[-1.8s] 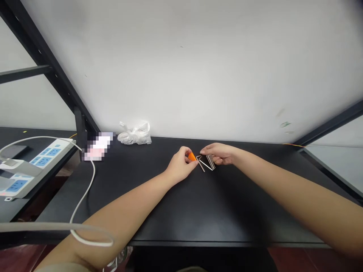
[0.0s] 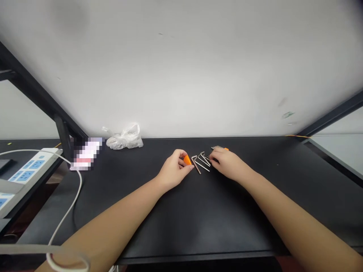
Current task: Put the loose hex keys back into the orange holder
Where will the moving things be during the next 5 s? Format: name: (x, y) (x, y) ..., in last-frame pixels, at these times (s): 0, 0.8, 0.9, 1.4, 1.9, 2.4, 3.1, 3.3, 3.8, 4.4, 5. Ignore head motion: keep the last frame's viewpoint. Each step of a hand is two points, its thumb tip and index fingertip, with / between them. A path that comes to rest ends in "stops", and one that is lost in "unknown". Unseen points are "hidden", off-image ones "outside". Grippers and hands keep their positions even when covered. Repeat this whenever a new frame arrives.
orange hex key holder: (187, 160) (188, 161) (187, 161) (187, 160) (185, 158) (181, 156) (189, 160) (190, 161) (192, 165) (195, 167) (183, 154)
large silver hex key: (196, 165) (196, 165) (196, 165) (196, 165) (196, 165) (199, 160) (203, 148) (203, 150) (202, 154) (193, 150) (184, 146)
left hand: (193, 167)/(188, 158) (194, 168)/(189, 159) (194, 168)/(189, 159) (194, 168)/(190, 159) (189, 166)/(186, 154) (185, 163)/(184, 150) (192, 168)/(194, 152) (192, 168)/(193, 152) (195, 173)/(197, 153) (198, 176)/(199, 154) (184, 160)/(185, 143)
right hand: (213, 159)/(212, 162) (212, 156)/(209, 158) (211, 156)/(209, 158) (211, 165)/(211, 167) (202, 163)/(202, 162) (208, 168)/(209, 170) (196, 153)/(199, 151) (195, 153)/(199, 152) (195, 159)/(197, 157) (197, 152)/(190, 153) (209, 168)/(207, 170)

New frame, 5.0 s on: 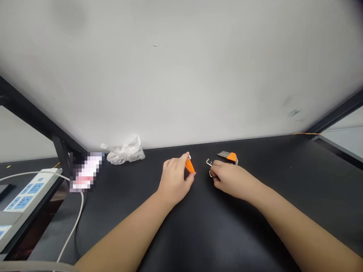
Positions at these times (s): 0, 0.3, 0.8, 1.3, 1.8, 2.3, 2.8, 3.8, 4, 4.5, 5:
orange hex key holder: (190, 166) (193, 167) (196, 173) (197, 171) (194, 169) (194, 167) (196, 168) (197, 170) stops
large silver hex key: (189, 157) (192, 158) (195, 163) (195, 160) hidden hidden hidden hidden hidden hidden hidden
silver hex key: (210, 173) (211, 171) (202, 162) (198, 163) hidden hidden hidden hidden hidden hidden hidden
silver hex key: (208, 162) hidden hidden hidden (208, 164) (210, 158) (208, 159) (208, 164) (207, 163) (205, 161) (201, 165)
left hand: (192, 173)/(191, 155) (198, 176)/(194, 157) (201, 181)/(198, 161) (201, 180)/(196, 158) (198, 175)/(199, 161) (199, 176)/(192, 155) (200, 178)/(194, 156) (200, 175)/(198, 156) (200, 176)/(199, 157) (202, 178)/(201, 160) (202, 178)/(201, 160)
right hand: (219, 178)/(217, 181) (211, 171)/(208, 158) (206, 158)/(207, 152) (200, 167)/(196, 161) (217, 169)/(216, 171) (211, 163)/(210, 157) (205, 164)/(205, 162) (203, 166)/(205, 169) (202, 166)/(204, 169) (209, 156)/(203, 167) (202, 163)/(203, 168)

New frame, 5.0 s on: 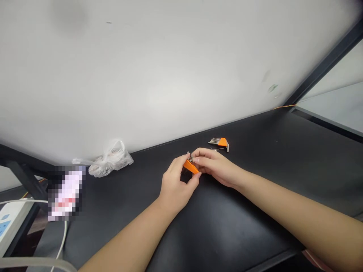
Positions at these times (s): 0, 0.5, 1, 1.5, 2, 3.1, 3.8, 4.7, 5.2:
silver hex key: hidden hidden hidden (206, 152) (208, 152) (195, 160) (200, 165) hidden hidden
small silver hex key: hidden hidden hidden hidden (207, 155) hidden hidden (205, 156) (200, 156)
left hand: (196, 174)/(191, 155) (196, 175)/(192, 156) (197, 176)/(189, 155) (199, 179)/(194, 158) (199, 178)/(194, 158) (192, 172)/(187, 153) (198, 177)/(193, 156) (196, 176)/(198, 167) (195, 175)/(189, 156)
right hand: (193, 159)/(195, 163) (195, 161)/(198, 164) (200, 158)/(201, 162) (212, 159)/(213, 161) (217, 155)/(218, 159) (205, 161)/(199, 162) (203, 167)/(193, 161) (213, 162)/(214, 163) (202, 162)/(195, 146)

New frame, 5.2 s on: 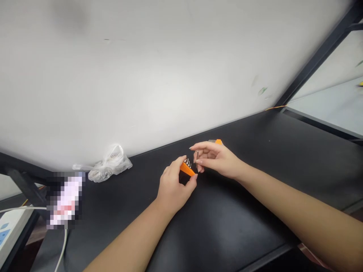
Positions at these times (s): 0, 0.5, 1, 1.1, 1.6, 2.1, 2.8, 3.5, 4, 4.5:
small silver hex key: (197, 158) (195, 161) (192, 163) (190, 163) (188, 163) hidden hidden hidden hidden hidden
thin silver hex key: hidden hidden hidden hidden hidden (212, 152) (203, 161) (196, 161) (197, 165) (198, 166)
right hand: (199, 163)/(192, 148) (197, 160)/(196, 154) (195, 164)/(192, 161) (195, 165)/(188, 164) (200, 163)/(189, 156) (218, 151)/(214, 152) (202, 161)/(194, 148) (203, 160)/(203, 164) (204, 162)/(204, 167) (204, 162)/(206, 168)

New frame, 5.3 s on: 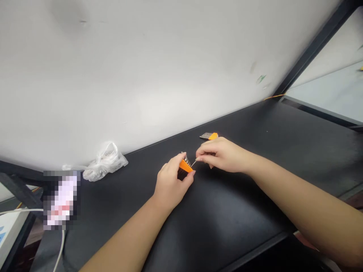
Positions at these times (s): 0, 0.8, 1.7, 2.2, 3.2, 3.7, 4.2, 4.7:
orange hex key holder: (185, 166) (184, 164) (182, 164) (182, 164) (179, 164) (178, 163) (179, 165) (183, 170)
tiny silver hex key: hidden hidden (196, 159) (191, 159) (188, 160) (185, 161) (187, 163) hidden
left hand: (191, 172)/(186, 155) (189, 169)/(190, 157) (189, 170)/(181, 152) (187, 169)/(181, 151) (186, 168)/(178, 150) (185, 168)/(177, 150) (186, 170)/(177, 151) (191, 176)/(181, 149)
right hand: (199, 159)/(202, 163) (196, 161)/(193, 164) (201, 164)/(200, 163) (193, 153)/(191, 150) (192, 156)/(190, 155) (188, 163)/(182, 162) (193, 166)/(183, 167) (194, 167)/(179, 159)

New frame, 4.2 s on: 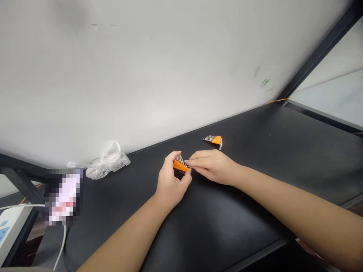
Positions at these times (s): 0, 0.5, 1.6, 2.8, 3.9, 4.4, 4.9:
orange hex key holder: (180, 166) (184, 171) (176, 171) (160, 164) stops
orange hex key holder: (217, 141) (217, 141) hidden (189, 168) (190, 170) stops
bunch of silver hex keys: (209, 138) (209, 138) hidden (193, 167) (193, 166) (193, 166) (195, 164)
left hand: (187, 171)/(179, 152) (192, 177)/(182, 151) (184, 168)/(180, 154) (192, 177)/(189, 160) (194, 178)/(189, 167) stops
right hand: (194, 168)/(184, 168) (195, 169)/(181, 160) (206, 150)/(196, 137) (195, 177)/(181, 156) (185, 156)/(192, 168) (185, 155)/(194, 166) (189, 150)/(198, 160)

